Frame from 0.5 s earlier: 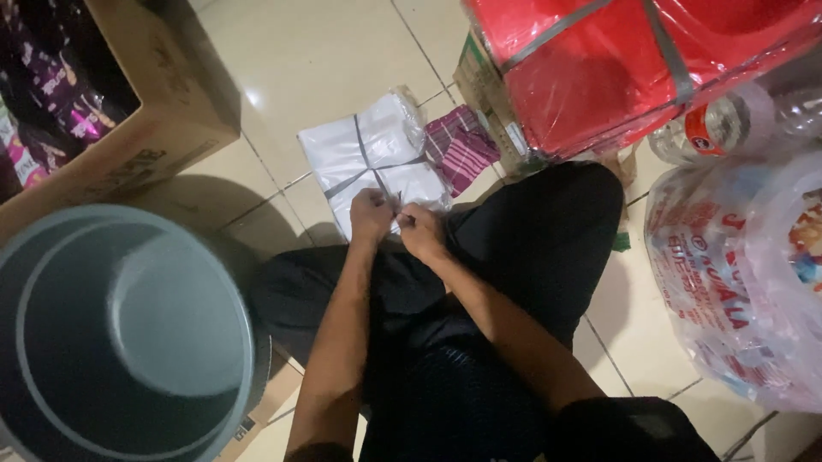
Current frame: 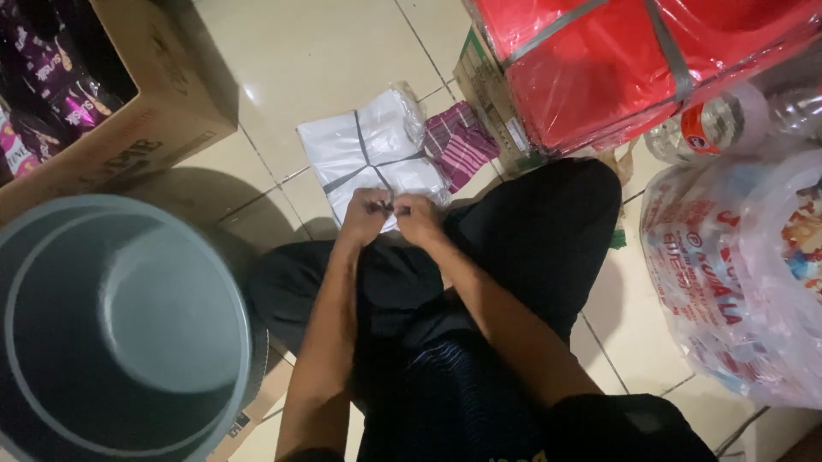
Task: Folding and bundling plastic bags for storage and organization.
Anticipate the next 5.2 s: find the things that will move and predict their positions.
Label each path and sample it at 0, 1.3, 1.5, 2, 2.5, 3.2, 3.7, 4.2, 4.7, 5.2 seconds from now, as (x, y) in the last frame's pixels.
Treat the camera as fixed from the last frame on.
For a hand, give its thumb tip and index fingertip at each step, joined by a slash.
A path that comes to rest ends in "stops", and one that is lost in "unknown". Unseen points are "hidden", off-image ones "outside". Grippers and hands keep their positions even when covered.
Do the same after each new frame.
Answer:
left hand: (392, 208)/(395, 200) (396, 217)/(394, 221) (400, 207)/(395, 212) (407, 210)/(410, 204) (407, 203)/(400, 207) (403, 206)/(400, 207) (407, 204)/(406, 202) (409, 208)/(400, 203) stops
right hand: (396, 211)/(391, 210) (401, 213)/(401, 204) (404, 215)/(396, 209) (410, 206)/(409, 206) (415, 195)/(416, 190) (406, 210)/(411, 203) (414, 204)/(413, 198) (412, 201)/(407, 197) (412, 203)/(408, 199) (416, 207)/(414, 200)

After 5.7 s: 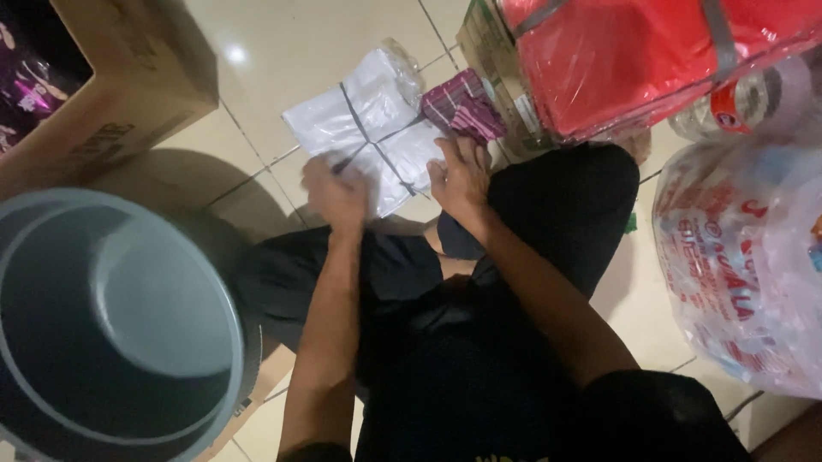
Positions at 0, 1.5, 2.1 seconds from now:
tied bundle of white plastic bags: (369, 137) (363, 151) (390, 180)
left hand: (356, 173)/(330, 159) (317, 177)/(317, 168) (380, 192)/(358, 197)
right hand: (427, 165)/(432, 142) (426, 148)/(413, 115) (415, 167)/(430, 166)

